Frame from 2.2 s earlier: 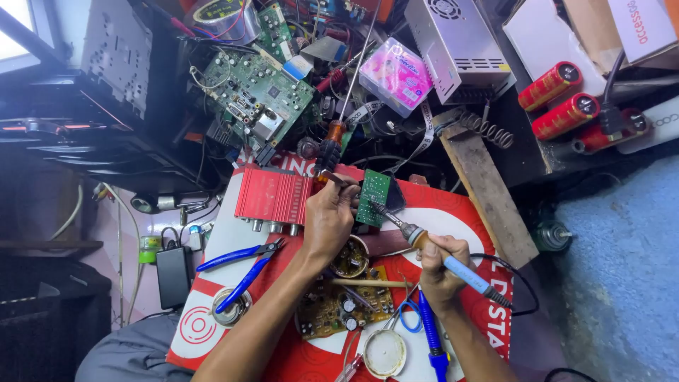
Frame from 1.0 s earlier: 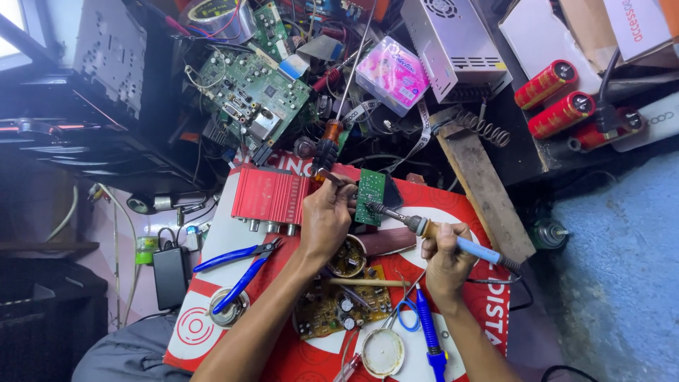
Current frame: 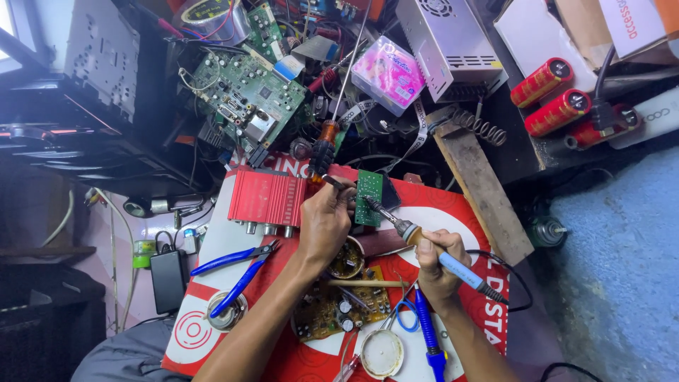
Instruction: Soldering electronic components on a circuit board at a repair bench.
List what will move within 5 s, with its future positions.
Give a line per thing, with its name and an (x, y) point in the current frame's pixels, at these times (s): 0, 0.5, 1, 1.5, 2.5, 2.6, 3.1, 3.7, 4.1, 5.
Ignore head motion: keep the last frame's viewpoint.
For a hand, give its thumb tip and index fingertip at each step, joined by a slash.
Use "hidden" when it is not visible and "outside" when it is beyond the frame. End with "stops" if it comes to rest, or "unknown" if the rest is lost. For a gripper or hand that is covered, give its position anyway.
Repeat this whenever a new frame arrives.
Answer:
soldering iron with blue handle: (430, 248) (429, 249) (430, 254) (418, 261) (426, 258) (428, 256) (425, 251) (438, 235) (438, 233) (443, 236)
right hand: (426, 237)/(425, 235) (427, 239)/(424, 235) (424, 244)/(423, 240) (409, 254)/(412, 251) (419, 249)/(419, 246) (423, 248)/(421, 245) (419, 245)/(421, 240) (439, 226)/(432, 224) (440, 223)/(431, 223) (442, 228)/(437, 222)

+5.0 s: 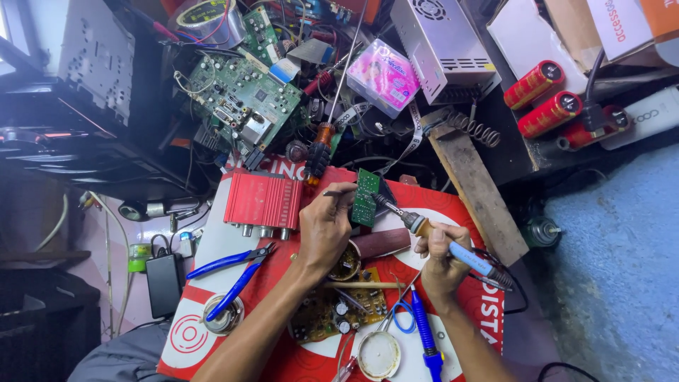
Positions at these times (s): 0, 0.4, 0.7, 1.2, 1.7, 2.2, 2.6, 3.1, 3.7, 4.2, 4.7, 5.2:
soldering iron with blue handle: (438, 238) (421, 221) (404, 200) (383, 181) (420, 190) (438, 198) stops
small green circuit board: (365, 197) (367, 200) (367, 199) (369, 204) (382, 195) (388, 199) (385, 199) (385, 207) (385, 215) (383, 205) (383, 212) (387, 220)
metal tweezers: (337, 194) (342, 197) (342, 196) (346, 199) (355, 223) (378, 263) (351, 244) (342, 243) (342, 255) (349, 212) (339, 190) (342, 224)
left hand: (351, 193)/(359, 188) (354, 195)/(363, 193) (350, 194)/(361, 193) (355, 196)/(366, 195) (374, 213)/(381, 204) (386, 233)/(399, 220) (375, 224)/(380, 209) (373, 232)/(373, 218) (370, 240)/(372, 223) (379, 205)/(373, 205) (346, 190)/(362, 179) (366, 227)/(374, 217)
right hand: (438, 229)/(432, 224) (403, 223)/(412, 203) (377, 211)/(379, 197) (358, 224)/(372, 185) (364, 223)/(409, 202) (378, 220)/(422, 213) (367, 224)/(419, 209) (363, 244)/(425, 214) (363, 240)/(426, 218) (358, 229)/(422, 217) (356, 246)/(424, 218) (372, 254)/(428, 219)

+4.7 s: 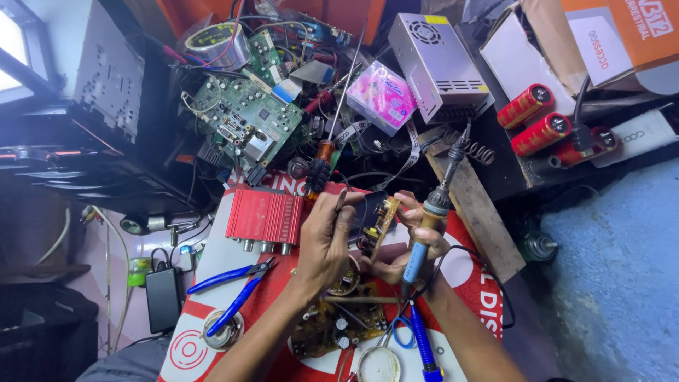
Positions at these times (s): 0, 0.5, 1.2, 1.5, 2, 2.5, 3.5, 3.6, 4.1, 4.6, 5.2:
small green circuit board: (382, 227) (386, 236) (389, 235) (387, 236) (390, 243) (389, 244) (385, 238) (385, 239) (385, 232) stops
metal tweezers: (339, 207) (343, 240) (363, 260) (368, 250) (363, 236) (369, 235) (346, 193) (347, 193) (369, 289) (372, 297) (371, 272)
left hand: (347, 207)/(362, 196) (366, 244)/(374, 233) (388, 258)/(393, 240) (389, 253)/(393, 243) (386, 245)/(387, 237) (388, 245)/(391, 235) (369, 217)/(369, 228) (369, 215)/(369, 228) (395, 263)/(389, 259) (376, 273)/(393, 257) (376, 261)/(395, 245)
right hand: (356, 261)/(422, 234) (372, 269)/(426, 235) (396, 266)/(433, 232) (386, 276)/(427, 230) (388, 280)/(421, 227) (386, 288)/(414, 229) (375, 276)/(420, 229) (371, 278)/(419, 232) (366, 264)/(419, 232) (372, 276)/(423, 229) (369, 274)/(415, 225)

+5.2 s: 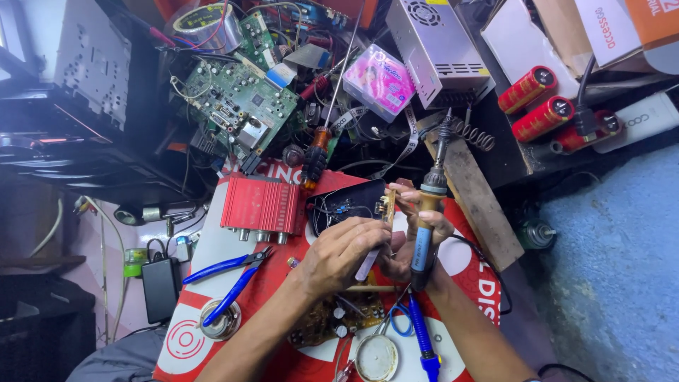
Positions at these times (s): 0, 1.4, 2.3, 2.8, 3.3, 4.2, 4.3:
soldering iron with blue handle: (430, 205) (406, 197) (421, 207) (463, 201) (459, 197) stops
small green circuit board: (387, 218) (373, 220) (359, 211) (363, 211) (369, 207) stops
metal tweezers: (369, 261) (359, 215) (324, 181) (324, 183) stops
left hand: (374, 249)/(393, 233) (368, 217)/(372, 223) (348, 194)/(348, 197) stops
right hand: (367, 263)/(414, 214) (355, 245)/(397, 205) (419, 212)/(421, 200) (484, 194)/(455, 196) (471, 185)/(449, 193) (467, 186)/(444, 201) (467, 184)/(445, 200)

